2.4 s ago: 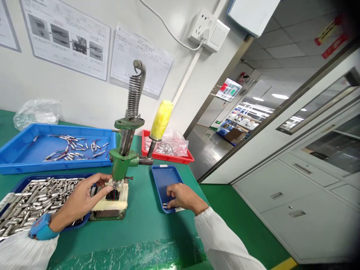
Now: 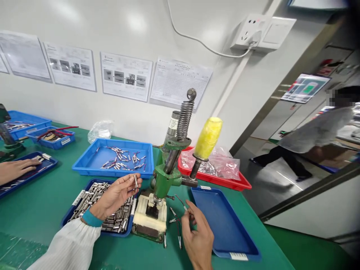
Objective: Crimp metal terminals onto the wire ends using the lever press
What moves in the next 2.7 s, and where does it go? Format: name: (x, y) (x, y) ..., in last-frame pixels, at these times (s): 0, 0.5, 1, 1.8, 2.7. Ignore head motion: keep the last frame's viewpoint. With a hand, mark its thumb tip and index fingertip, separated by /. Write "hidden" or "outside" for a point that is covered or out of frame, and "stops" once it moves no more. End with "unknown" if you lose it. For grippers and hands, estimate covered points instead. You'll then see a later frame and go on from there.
red and black wire with metal terminal: (136, 182) (137, 184) (138, 187) (156, 208) (156, 206)
red and black wire with metal terminal: (183, 205) (185, 206) (174, 211) hidden hidden
left hand: (136, 179)/(139, 177) (136, 179)/(138, 179) (138, 181)/(136, 181) (144, 191)/(144, 194) (144, 190)/(141, 200)
right hand: (187, 213)/(185, 204) (185, 211)/(184, 205) (176, 212)/(176, 208) (150, 211)/(143, 226) (150, 204)/(154, 224)

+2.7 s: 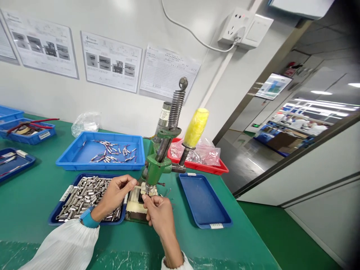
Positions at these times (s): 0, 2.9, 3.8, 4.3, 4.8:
press lever with yellow handle: (195, 128) (219, 158) (191, 130) stops
red and black wire with metal terminal: (148, 194) hidden (148, 192) (119, 165) (120, 168)
left hand: (136, 180)/(133, 190) (196, 165)/(202, 163) (149, 195)/(149, 196) (119, 164)/(121, 160) (118, 164)/(119, 164)
right hand: (142, 192)/(146, 209) (229, 134)/(214, 146) (196, 108)/(192, 112) stops

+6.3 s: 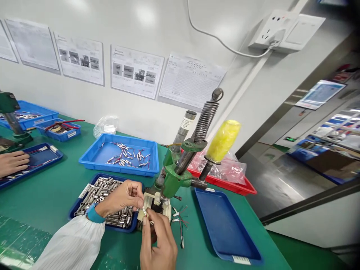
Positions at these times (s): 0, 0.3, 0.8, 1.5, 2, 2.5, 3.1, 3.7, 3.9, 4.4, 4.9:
left hand: (144, 206)/(139, 201) (147, 201)/(144, 204) (148, 204)/(149, 204) (150, 205)/(149, 206) (150, 207)/(149, 208) (150, 206)/(150, 208) (152, 205)/(146, 207) (150, 206)/(153, 209) (150, 207)/(152, 208) (149, 204)/(154, 205) (150, 207)/(148, 206)
right hand: (146, 221)/(144, 211) (147, 218)/(141, 215) (149, 215)/(140, 218) (148, 217)/(142, 218) (146, 219)/(139, 222) (147, 218)/(139, 224) stops

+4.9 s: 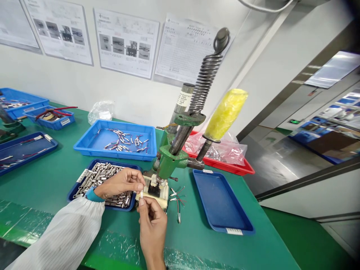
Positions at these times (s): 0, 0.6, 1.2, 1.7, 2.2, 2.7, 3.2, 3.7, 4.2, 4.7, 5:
red and black wire with metal terminal: (141, 193) (143, 193) (142, 193) (149, 192) (153, 191) (191, 213) (210, 254) (211, 249) (213, 250) (217, 254) (172, 253)
left hand: (144, 188)/(144, 187) (144, 188)/(145, 189) (145, 184)/(141, 189) (142, 167)/(141, 176) (143, 169)/(141, 179) (142, 168)/(140, 176) (147, 172)/(140, 175) (150, 174)/(140, 175) (152, 177)/(141, 177) (149, 169)/(140, 174) (156, 229)/(157, 223)
right hand: (142, 199)/(137, 204) (144, 199)/(138, 206) (142, 201)/(139, 203) (151, 198)/(147, 203) (155, 198)/(149, 203) (194, 227)/(185, 224) (221, 264)/(217, 265) (222, 261)/(216, 261) (226, 261)/(218, 262) (229, 264)/outside (177, 269)/(164, 265)

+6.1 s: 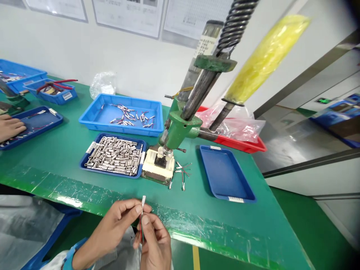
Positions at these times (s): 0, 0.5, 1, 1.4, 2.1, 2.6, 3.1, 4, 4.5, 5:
press lever with yellow handle: (265, 60) (265, 60) (265, 60) (265, 60) (265, 60) (265, 60) (265, 60) (256, 64) (252, 67) (252, 67)
red and black wire with metal terminal: (143, 204) (137, 199) (137, 200) (137, 200) (164, 164) (162, 156) stops
left hand: (145, 205)/(153, 212) (139, 201)/(142, 211) (140, 204)/(147, 210) (140, 205)/(146, 213) (139, 193)/(145, 189) (141, 196)/(146, 192) (142, 198)/(146, 195) (144, 198)/(145, 199) (144, 201)/(145, 201) (140, 189)/(139, 189)
right hand: (145, 216)/(138, 221) (135, 213)/(127, 224) (134, 213)/(129, 220) (134, 213)/(130, 222) (162, 170)/(157, 174) (161, 163)/(157, 163) (161, 157)/(158, 168) unknown

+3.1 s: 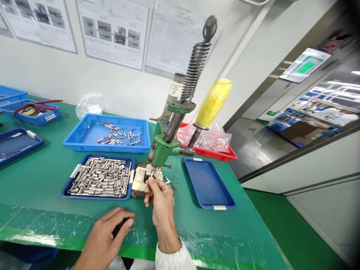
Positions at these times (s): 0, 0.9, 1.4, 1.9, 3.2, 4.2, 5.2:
red and black wire with metal terminal: hidden hidden hidden (170, 180) (175, 177) (153, 175) (157, 175)
left hand: (134, 221)/(137, 218) (136, 221)/(137, 222) (135, 224)/(137, 225) (131, 212)/(131, 212) (125, 166)/(127, 171) (141, 169)/(142, 166) (152, 170)/(155, 162)

